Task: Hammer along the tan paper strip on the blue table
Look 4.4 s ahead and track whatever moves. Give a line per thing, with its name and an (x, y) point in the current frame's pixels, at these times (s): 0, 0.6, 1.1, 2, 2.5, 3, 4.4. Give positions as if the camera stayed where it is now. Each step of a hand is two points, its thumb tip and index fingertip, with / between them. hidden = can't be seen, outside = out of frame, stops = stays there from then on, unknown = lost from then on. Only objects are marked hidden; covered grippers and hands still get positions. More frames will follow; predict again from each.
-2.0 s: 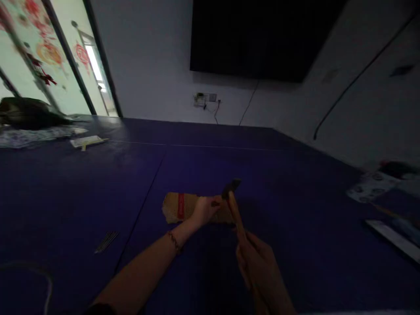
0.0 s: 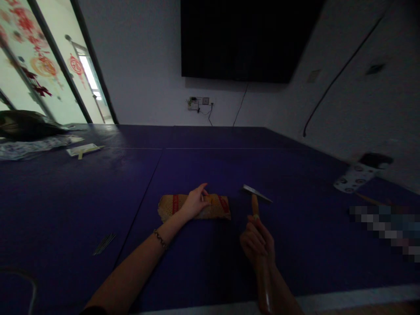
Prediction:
wooden-handled hammer: (257, 224) (259, 224) (255, 221) (255, 223) (252, 223) (235, 226) (234, 228)
thin metal nail: hidden hidden hidden hidden (163, 198) (208, 200) (208, 202)
left hand: (210, 204)/(208, 185) (116, 239)/(121, 240) (105, 247)/(108, 252) (115, 243)/(115, 246) (166, 203)/(165, 201) (207, 201)/(208, 203) (208, 202)/(212, 204)
right hand: (254, 220)/(258, 231) (255, 222)/(261, 232) (252, 223)/(259, 233) (251, 223)/(259, 231) (246, 224)/(256, 234) (230, 229)/(229, 234) (229, 230)/(232, 240)

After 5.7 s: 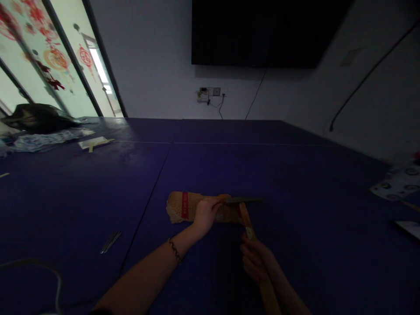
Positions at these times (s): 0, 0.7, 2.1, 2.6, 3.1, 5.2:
wooden-handled hammer: (251, 234) (250, 234) (242, 224) (239, 229) (243, 226) (238, 229)
right hand: (245, 238)/(247, 248) (245, 238)/(247, 246) (232, 230)/(238, 247) (232, 232)/(239, 249) (232, 232)/(238, 247) (230, 237)/(235, 249)

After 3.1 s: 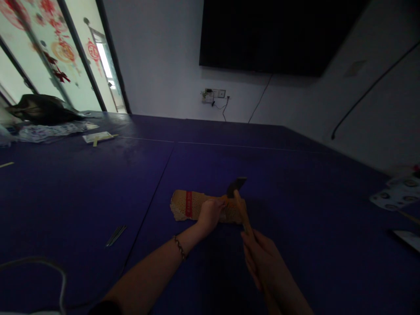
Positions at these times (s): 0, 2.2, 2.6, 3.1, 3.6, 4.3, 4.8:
wooden-handled hammer: (247, 227) (243, 229) (241, 229) (254, 225) (260, 226) (258, 227) (256, 229)
right hand: (237, 232)/(242, 247) (234, 236)/(238, 249) (232, 237)/(235, 250) (245, 230)/(249, 245) (258, 231)/(254, 239) (254, 232)/(252, 241) (253, 232)/(250, 241)

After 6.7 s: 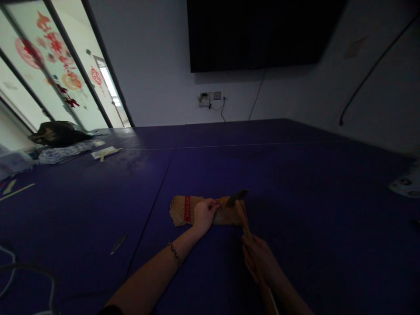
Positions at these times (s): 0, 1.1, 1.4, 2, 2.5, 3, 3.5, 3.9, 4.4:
wooden-handled hammer: (247, 232) (236, 229) (233, 231) (233, 232) (231, 230) (259, 220) (257, 221) (261, 221) (263, 222)
left hand: (218, 206)/(219, 208) (219, 208)/(222, 209) (219, 208)/(222, 209) (219, 209)/(222, 208) (219, 208)/(222, 208) (219, 212)/(222, 208) (218, 213)/(216, 195) (179, 216)/(181, 217) (119, 252)/(126, 243)
right hand: (240, 235)/(244, 247) (227, 235)/(234, 252) (223, 239)/(231, 252) (222, 238)/(230, 253) (221, 237)/(228, 251) (251, 224)/(254, 236) (254, 221)/(253, 228) (257, 220)/(257, 228) (258, 220)/(259, 228)

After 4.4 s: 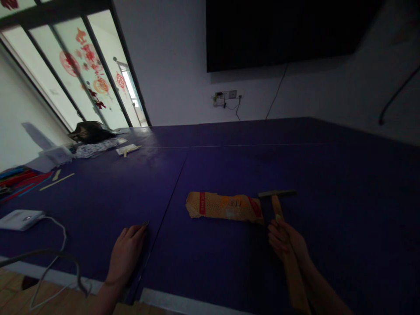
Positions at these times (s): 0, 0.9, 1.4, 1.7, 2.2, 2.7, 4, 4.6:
wooden-handled hammer: (280, 222) (280, 223) (278, 222) (278, 222) (278, 221) (277, 220) (244, 228) (241, 228)
thin metal nail: hidden hidden hidden (199, 211) (230, 203) stops
right hand: (275, 220)/(276, 228) (274, 219)/(274, 227) (274, 219)/(273, 227) (274, 219)/(274, 227) (275, 220)/(273, 227) (276, 219)/(276, 228) (234, 233)/(240, 248) (232, 234)/(238, 249)

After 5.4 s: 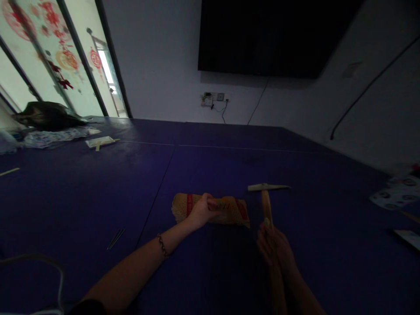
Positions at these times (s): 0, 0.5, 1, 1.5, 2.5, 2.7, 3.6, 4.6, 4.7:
wooden-handled hammer: (268, 223) (280, 224) (276, 226) (273, 223) (255, 226) (255, 226) (257, 225) (235, 232) (235, 233)
thin metal nail: (145, 251) (145, 251) (128, 290) (181, 222) (214, 205) stops
left hand: (220, 214)/(215, 199) (151, 176)/(152, 173) (126, 292)/(124, 295) (177, 223)/(179, 226) (211, 206)/(210, 208) (212, 206)/(213, 206) (215, 209)/(218, 211) stops
right hand: (264, 224)/(264, 233) (276, 224)/(279, 234) (272, 227)/(273, 235) (271, 226)/(272, 236) (254, 229)/(252, 239) (253, 230)/(253, 240) (255, 229)/(255, 240) (230, 240)/(233, 249) (228, 240)/(232, 251)

